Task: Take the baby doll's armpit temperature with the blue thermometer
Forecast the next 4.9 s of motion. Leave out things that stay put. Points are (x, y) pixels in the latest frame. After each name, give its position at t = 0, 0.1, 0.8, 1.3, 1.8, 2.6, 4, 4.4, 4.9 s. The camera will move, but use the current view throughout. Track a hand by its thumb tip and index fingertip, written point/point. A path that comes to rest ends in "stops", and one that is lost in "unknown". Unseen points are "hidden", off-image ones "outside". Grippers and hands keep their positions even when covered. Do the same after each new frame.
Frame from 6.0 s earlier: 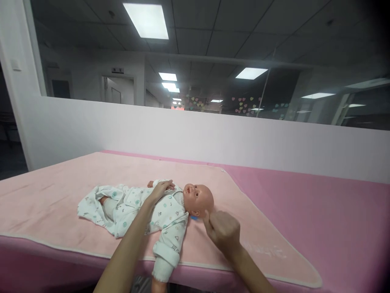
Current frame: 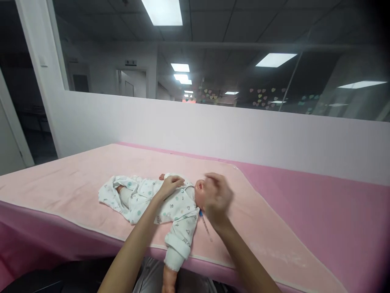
left hand: (184, 179)/(185, 181) (181, 183)/(180, 187) (178, 190)/(182, 191) (179, 186)/(180, 189) (179, 187)/(181, 189) (165, 179)/(168, 184) (167, 194)/(171, 183) stops

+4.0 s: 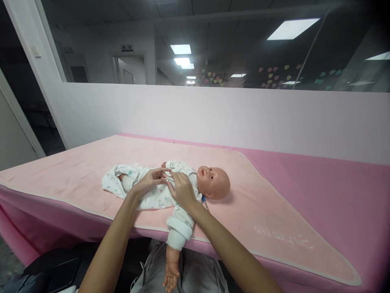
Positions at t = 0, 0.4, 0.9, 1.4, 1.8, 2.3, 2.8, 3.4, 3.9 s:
left hand: (168, 181)/(172, 170) (168, 183)/(172, 170) (169, 182)/(171, 170) (154, 187)/(154, 182) (151, 187)/(153, 185) (151, 188)/(151, 189) (151, 186)/(150, 184) stops
right hand: (168, 181)/(168, 176) (168, 181)/(170, 181) stops

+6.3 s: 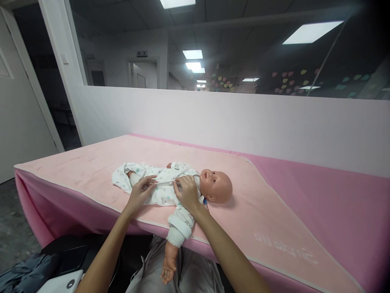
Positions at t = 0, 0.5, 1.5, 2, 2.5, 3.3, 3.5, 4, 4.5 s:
blue-tipped thermometer: (207, 206) (207, 206) (207, 206) (207, 206) (209, 212) (191, 170) (189, 171) hidden hidden
left hand: (155, 184)/(157, 176) (154, 183)/(156, 176) (178, 165)/(180, 163) (188, 183)/(187, 178) (183, 167)/(185, 167) (179, 163)/(180, 159) (179, 163)/(181, 160) (182, 168)/(186, 161) (181, 165)/(184, 164)
right hand: (175, 182)/(175, 184) (179, 182)/(175, 183) (182, 186)/(176, 179) (192, 207)/(187, 208) (219, 222)/(214, 221) (196, 174)/(190, 175) (193, 176)/(187, 176) (189, 171)/(185, 162) (190, 172)/(185, 161)

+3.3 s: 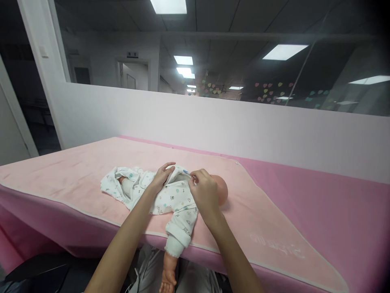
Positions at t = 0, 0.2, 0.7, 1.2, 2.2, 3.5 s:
left hand: (175, 167)/(176, 163) (175, 167)/(176, 164) (176, 172)/(181, 165) (176, 169)/(178, 168) (173, 174)/(169, 169) (174, 174)/(168, 169)
right hand: (193, 178)/(188, 179) (190, 181)/(184, 181) (185, 175)/(180, 166) (185, 176)/(180, 165) (214, 172)/(211, 178) (217, 173)/(212, 178)

